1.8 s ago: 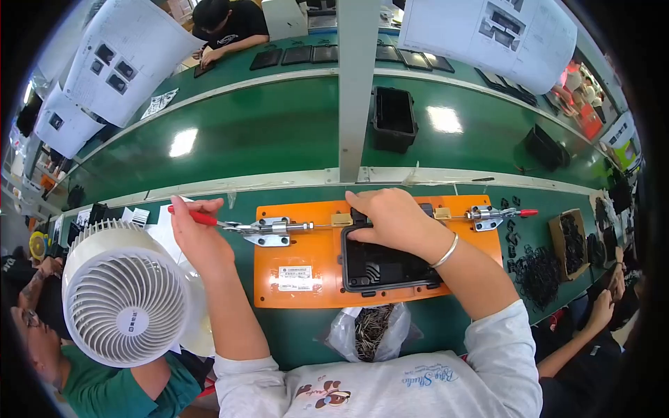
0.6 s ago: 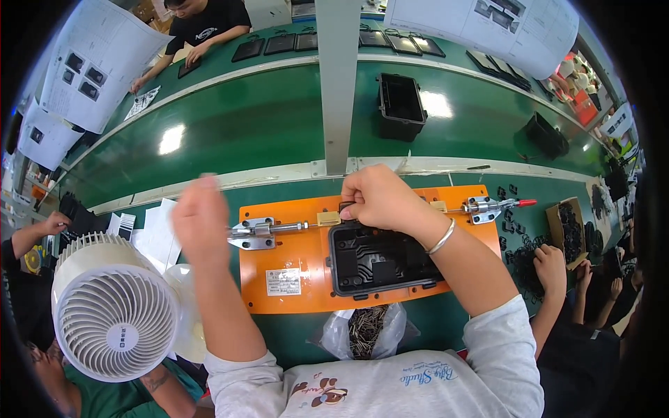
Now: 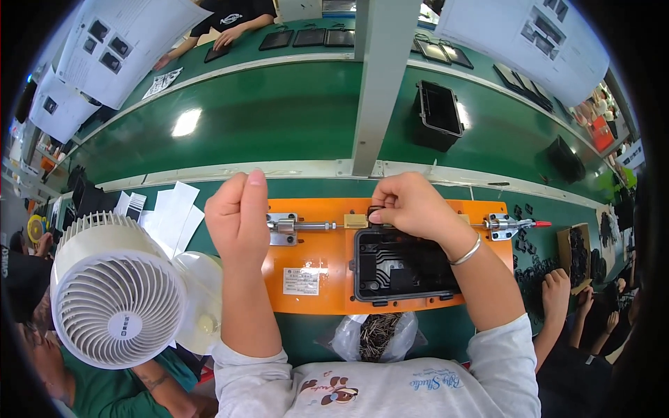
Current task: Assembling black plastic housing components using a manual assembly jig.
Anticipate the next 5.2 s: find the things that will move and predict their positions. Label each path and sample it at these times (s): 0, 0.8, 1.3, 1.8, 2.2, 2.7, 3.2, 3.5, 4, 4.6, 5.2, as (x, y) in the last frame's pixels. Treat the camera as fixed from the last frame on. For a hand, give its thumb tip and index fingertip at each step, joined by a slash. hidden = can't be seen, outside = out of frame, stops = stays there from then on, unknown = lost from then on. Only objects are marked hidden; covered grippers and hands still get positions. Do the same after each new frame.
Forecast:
black plastic housing: (405, 264) (405, 264) (405, 264) (405, 264) (410, 261) (444, 139) (410, 112) stops
black plastic housing: (439, 115) (439, 115) (439, 115) (439, 115) (439, 115) (439, 115) (479, 116) (518, 125) (437, 283) (429, 297) (451, 266)
red-handled toggle clamp lever: (243, 207) (303, 216) (207, 216) (202, 222) stops
small black latch clip: (374, 214) (375, 214) (375, 214) (375, 218) (373, 213) (428, 96) hidden hidden hidden hidden hidden
left hand: (258, 173)/(252, 212) (329, 192)/(312, 216) (169, 175)/(196, 200) (216, 197)/(200, 196) (363, 260)/(340, 259) (362, 272)/(337, 270) (363, 270)/(344, 260) (381, 279)/(368, 247) (351, 301)/(382, 232) (341, 235)/(363, 217) (366, 266)/(366, 221)
right hand: (375, 218)/(382, 211) (374, 217)/(382, 210) (374, 216)/(380, 211) (433, 207)/(446, 201) (458, 253)/(477, 256) (482, 140)/(495, 151) (471, 149)/(474, 143) (491, 128)/(498, 124) (420, 345)/(420, 294) (440, 307)/(444, 298) (434, 297)/(443, 284)

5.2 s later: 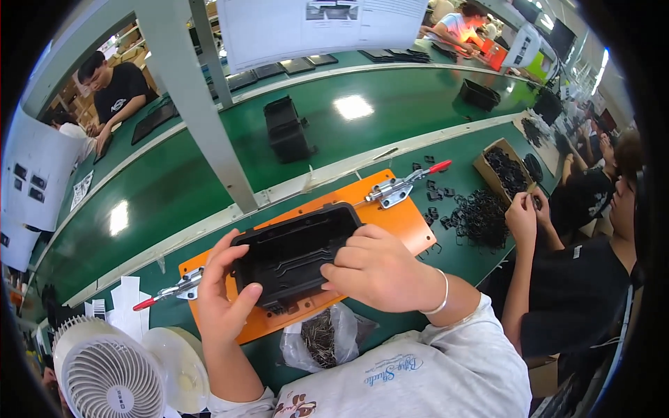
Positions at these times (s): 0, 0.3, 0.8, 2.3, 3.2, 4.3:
black plastic housing: (298, 257) (302, 259) (306, 266) (283, 276) stops
small black latch clip: hidden hidden hidden (269, 276) (269, 284) (233, 259)
small black latch clip: hidden hidden hidden (311, 265) (343, 205) (318, 213)
left hand: (258, 285)/(244, 250) (268, 299)/(247, 262) (271, 296)/(251, 261) (276, 278)/(276, 257) (277, 287)/(275, 276) (239, 262)/(234, 253)
right hand: (335, 286)/(334, 271) (339, 299)/(335, 285) (342, 289)/(338, 277) (309, 278)/(302, 261) (335, 213)/(341, 197) (327, 236)/(323, 213)

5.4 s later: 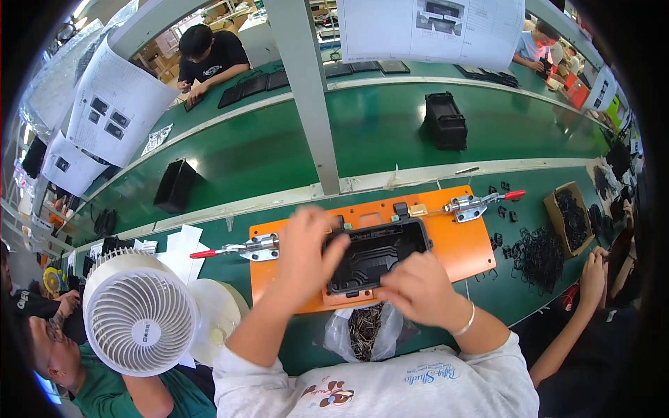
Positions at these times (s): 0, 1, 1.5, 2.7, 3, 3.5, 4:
red-handled toggle clamp lever: (515, 194) (515, 194) (515, 194) (525, 189) (452, 196) (514, 196) (514, 196)
left hand: (343, 247)/(334, 229) (351, 335)/(360, 329) (310, 251)/(311, 243) (398, 240)/(382, 198) (396, 240)/(380, 199) (229, 251)/(221, 242) (187, 234)/(189, 235)
right hand: (384, 299)/(388, 287) (421, 240)/(424, 237) (453, 212)/(456, 189) (545, 160)/(539, 177) (421, 191)/(439, 198) (506, 127)/(518, 130) (344, 239)/(339, 209)

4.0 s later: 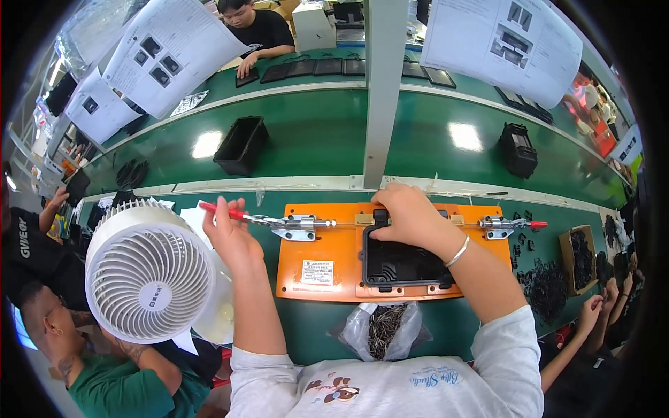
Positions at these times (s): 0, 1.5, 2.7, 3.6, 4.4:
red-handled toggle clamp lever: (222, 211) (326, 212) (239, 221) (224, 230) (224, 230)
left hand: (217, 199)/(217, 201) (342, 200)/(328, 213) (221, 208)/(228, 209) (291, 316)/(284, 310) (310, 320)/(301, 312)
right hand: (378, 234)/(378, 203) (384, 220)/(390, 217) (418, 186)/(426, 176) (449, 243)/(460, 230) (449, 249)/(457, 235)

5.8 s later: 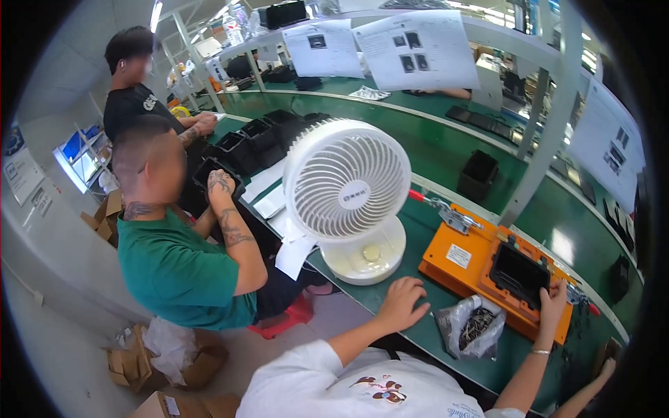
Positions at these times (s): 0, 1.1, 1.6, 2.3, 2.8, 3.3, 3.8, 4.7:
black plastic housing: (520, 275) (557, 263) (558, 233) stops
black plastic housing: (478, 176) (478, 176) (478, 176) (482, 212) (517, 264) (526, 273) (519, 277) (519, 277)
left hand: (425, 305)/(421, 294) (522, 246)/(505, 253) (480, 299)/(476, 297) (471, 255)/(429, 221) (489, 299)/(483, 227) (492, 304)/(495, 242) (491, 306)/(493, 250) (487, 302)/(490, 252)
right hand: (544, 288)/(551, 287) (588, 256)/(596, 257) (530, 230)/(536, 232) (453, 267)/(462, 256) (536, 302)/(538, 289) (533, 310)/(531, 296) (569, 320)/(582, 320) (565, 323)/(566, 328)

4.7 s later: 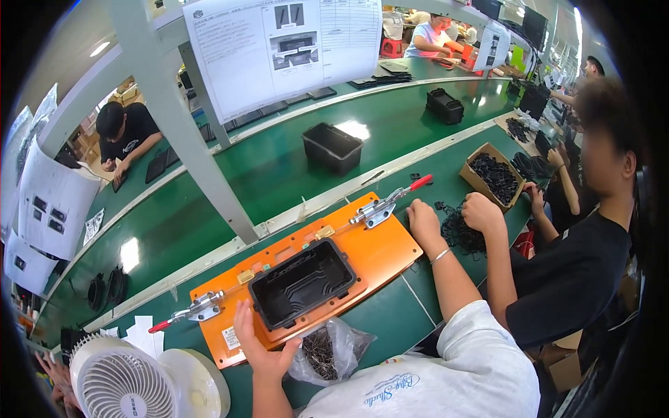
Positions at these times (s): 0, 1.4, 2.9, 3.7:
small black latch clip: hidden (308, 298) (306, 329) (313, 234)
small black latch clip: hidden (318, 315) (306, 328) (250, 328)
left hand: (301, 336)/(249, 308) (313, 324)/(307, 326) (312, 333)/(307, 322) (255, 332)/(241, 319)
right hand: (408, 211)/(413, 211) (323, 292)/(308, 281) (313, 330)/(307, 319) (314, 235)/(312, 229)

